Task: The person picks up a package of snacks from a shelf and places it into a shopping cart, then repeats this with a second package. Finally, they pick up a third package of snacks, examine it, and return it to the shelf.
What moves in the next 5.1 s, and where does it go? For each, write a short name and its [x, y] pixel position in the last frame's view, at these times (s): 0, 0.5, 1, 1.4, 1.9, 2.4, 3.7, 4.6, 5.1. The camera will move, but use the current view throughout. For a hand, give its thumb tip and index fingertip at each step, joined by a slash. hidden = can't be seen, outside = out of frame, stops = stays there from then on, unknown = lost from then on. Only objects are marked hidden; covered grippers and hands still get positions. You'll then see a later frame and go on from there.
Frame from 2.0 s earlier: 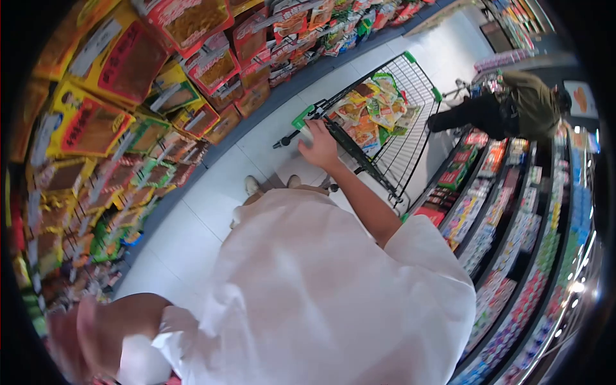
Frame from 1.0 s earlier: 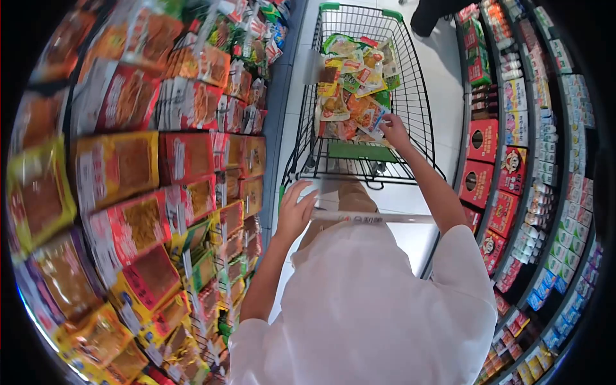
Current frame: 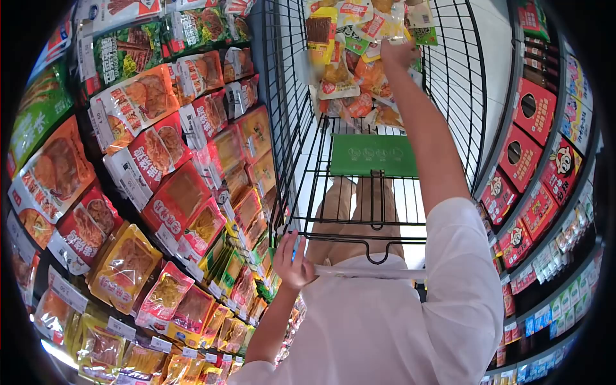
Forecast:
green-trimmed wire shopping cart: [373, 111] [371, 108] [345, 136] [310, 306] [306, 370] [306, 370] [336, 299] [355, 258] [376, 179]
yellow snack packet with dark brown contents: [321, 32] [319, 32] [361, 98] [345, 150] [282, 340] [239, 373] [208, 377] outside outside
orange and white snack pouch: [377, 77] [377, 77] [377, 77] [377, 77] [377, 77] [377, 77] [377, 77] [377, 77] [389, 85]
left hand: [302, 258]/[303, 238] [301, 260]/[304, 243] [308, 267]/[305, 252] [304, 277]/[299, 273] [286, 343]/[277, 336] [245, 377]/[240, 375] [217, 381]/[215, 384] [294, 314]/[293, 314] [310, 261]/[308, 247]
right hand: [392, 45]/[418, 42] [323, 50]/[330, 51] [366, 114]/[370, 92] [363, 168]/[364, 150] [277, 352]/[274, 350] [254, 346]/[245, 345] [312, 269]/[306, 265] [392, 276]/[394, 268] [400, 99]/[407, 92]

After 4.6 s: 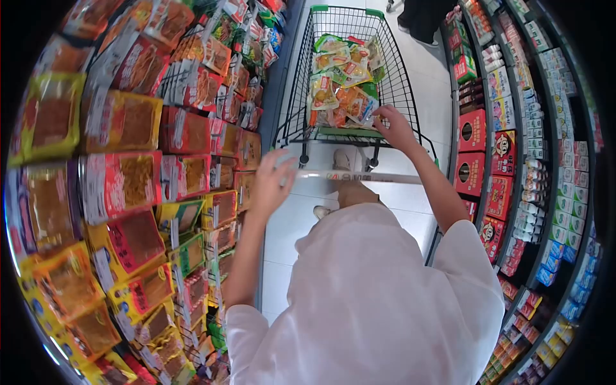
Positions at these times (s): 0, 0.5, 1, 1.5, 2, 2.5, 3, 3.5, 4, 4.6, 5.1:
green-trimmed wire shopping cart: [348, 96] [354, 78] [345, 82] [348, 93] stops
orange and white snack pouch: [358, 104] [358, 98] [353, 104] [349, 90] [305, 137] [250, 174] [229, 201] [232, 198] [238, 185] [240, 191] [243, 194]
left hand: [292, 171]/[294, 159] [308, 147]/[309, 132] [302, 146]/[304, 131] [299, 149]/[299, 132] [291, 149]/[295, 144] [249, 199]/[248, 190] [228, 222]/[229, 211] [234, 222]/[232, 208] [251, 225]/[243, 211] [251, 229]/[245, 217] [257, 230]/[251, 220]
right hand: [376, 121]/[375, 116] [364, 101]/[368, 100] [355, 101]/[362, 96] [358, 99]/[357, 94] [330, 147]/[313, 135] [270, 186]/[273, 184] [240, 215]/[237, 203] [244, 213]/[244, 200] [253, 204]/[258, 198] [249, 213]/[252, 194] [250, 214]/[252, 200]

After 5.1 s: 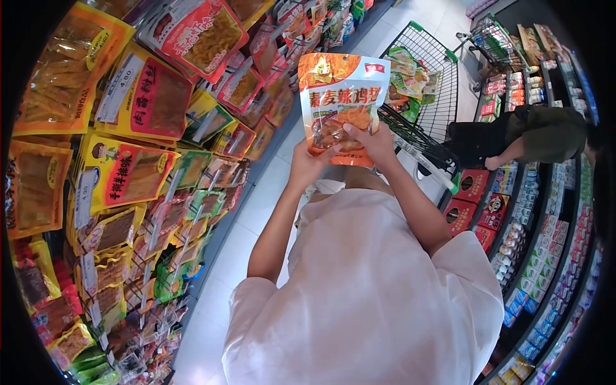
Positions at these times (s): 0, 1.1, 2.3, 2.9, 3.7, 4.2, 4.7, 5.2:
orange and white snack pouch: [344, 109] [351, 103] [271, 155] [240, 185] [222, 192] [207, 225] [211, 263] [220, 291]
left hand: [339, 148]/[333, 137] [361, 140]/[348, 132] [297, 197]/[285, 189] [279, 224]/[263, 211] [272, 241]/[246, 223] [255, 264]/[229, 248] [257, 296]/[231, 279] [262, 309]/[240, 300]
right hand: [346, 128]/[349, 119] [385, 100]/[374, 102] [316, 181]/[312, 175] [287, 199]/[280, 191] [271, 199]/[269, 194] [253, 229]/[245, 220] [246, 260]/[242, 252] [247, 285]/[244, 277]

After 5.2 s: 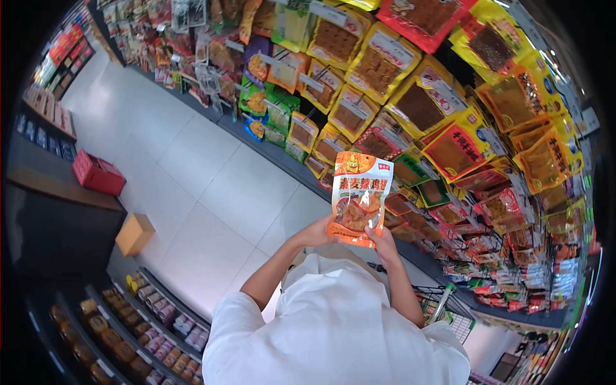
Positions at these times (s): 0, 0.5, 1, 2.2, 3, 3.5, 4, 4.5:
orange and white snack pouch: [359, 198] [326, 180] [324, 140] [221, 122] [224, 113] [264, 137] [322, 182] [382, 253]
left hand: [344, 242]/[349, 217] [327, 226]/[325, 201] [334, 177]/[331, 161] [202, 157]/[212, 147] [50, 102]/[59, 93] [78, 67]/[73, 74] [108, 138]/[60, 122] outside
right hand: [367, 228]/[364, 223] [341, 207]/[334, 204] [338, 168]/[327, 166] [227, 149]/[226, 147] [224, 132]/[227, 129] [253, 163]/[257, 160] [308, 208]/[309, 201] [362, 273]/[362, 266]

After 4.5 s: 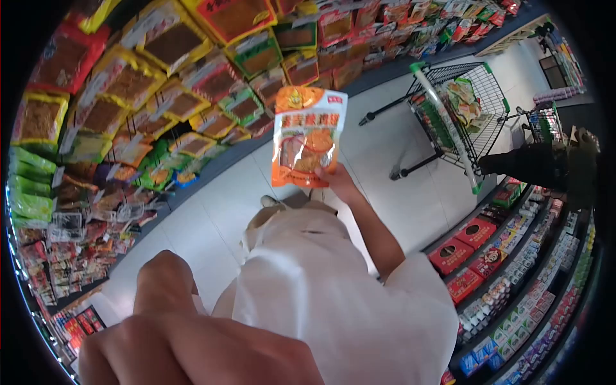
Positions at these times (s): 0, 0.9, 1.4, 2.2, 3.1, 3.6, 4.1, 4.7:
orange and white snack pouch: [308, 137] [384, 75] [389, 42] [450, 36] [432, 26] [417, 38] [442, 27] [433, 20]
left hand: outside outside [350, 33]/[345, 29] [435, 22]/[432, 25] [423, 27]/[418, 25] [407, 38]/[401, 40] [436, 24]/[425, 25] [430, 19]/[423, 25]
right hand: [316, 171]/[313, 164] [375, 103]/[374, 101] [390, 68]/[389, 67] [463, 61]/[460, 63] [436, 71]/[434, 69] [438, 67]/[437, 67] stops

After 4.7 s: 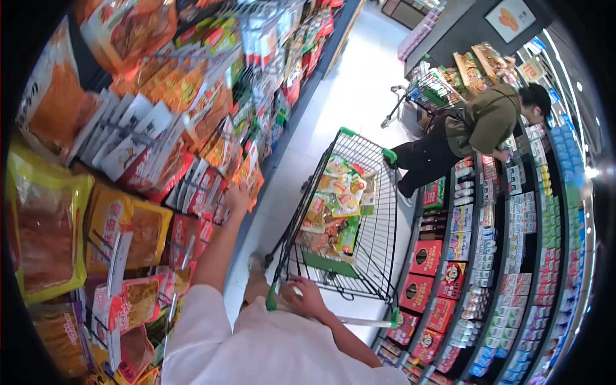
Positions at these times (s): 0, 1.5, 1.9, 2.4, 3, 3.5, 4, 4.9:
green-trimmed wire shopping cart: [344, 221] [337, 228] [337, 226] [337, 226] [338, 225] [342, 227] [342, 237] [337, 242]
orange and white snack pouch: [248, 175] [236, 152] [238, 158] [234, 156] [232, 152] [238, 157] stops
left hand: [244, 179]/[243, 189] [231, 151]/[232, 154] [232, 150]/[230, 154] [229, 158]/[228, 165] [229, 166]/[229, 164] [297, 268]/[300, 260] [297, 283]/[296, 273] [292, 300]/[292, 292]
right hand: [292, 296]/[291, 288] [288, 285]/[287, 281] [288, 285]/[287, 280] [288, 285]/[287, 280] [290, 286]/[289, 281] [314, 281]/[314, 276] [345, 252]/[344, 253] [328, 233]/[332, 237]

